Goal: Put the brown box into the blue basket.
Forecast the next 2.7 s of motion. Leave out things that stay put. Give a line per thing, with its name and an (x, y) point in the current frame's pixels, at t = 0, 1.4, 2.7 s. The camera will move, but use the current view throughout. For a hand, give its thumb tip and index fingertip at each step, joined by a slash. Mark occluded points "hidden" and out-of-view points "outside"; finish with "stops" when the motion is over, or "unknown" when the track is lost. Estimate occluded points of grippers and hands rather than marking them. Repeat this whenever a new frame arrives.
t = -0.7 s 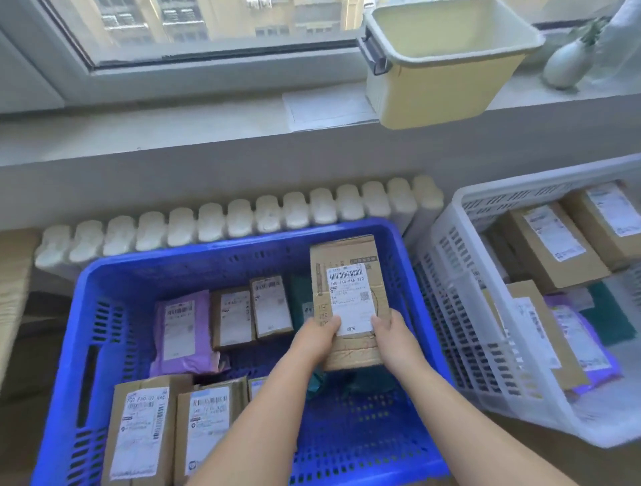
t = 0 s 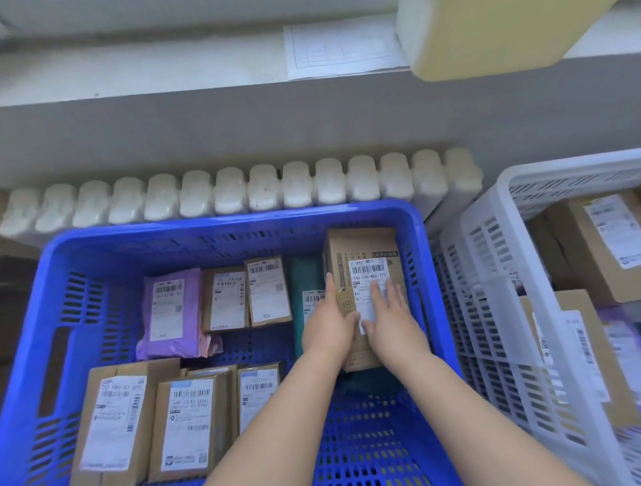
large brown cardboard box with white label: (367, 293) (360, 299) (355, 302)
left hand: (354, 311)/(327, 269) (264, 360)/(274, 336) (218, 346)/(228, 313)
right hand: (366, 314)/(377, 274) (347, 316)/(347, 284) (259, 332)/(267, 307)

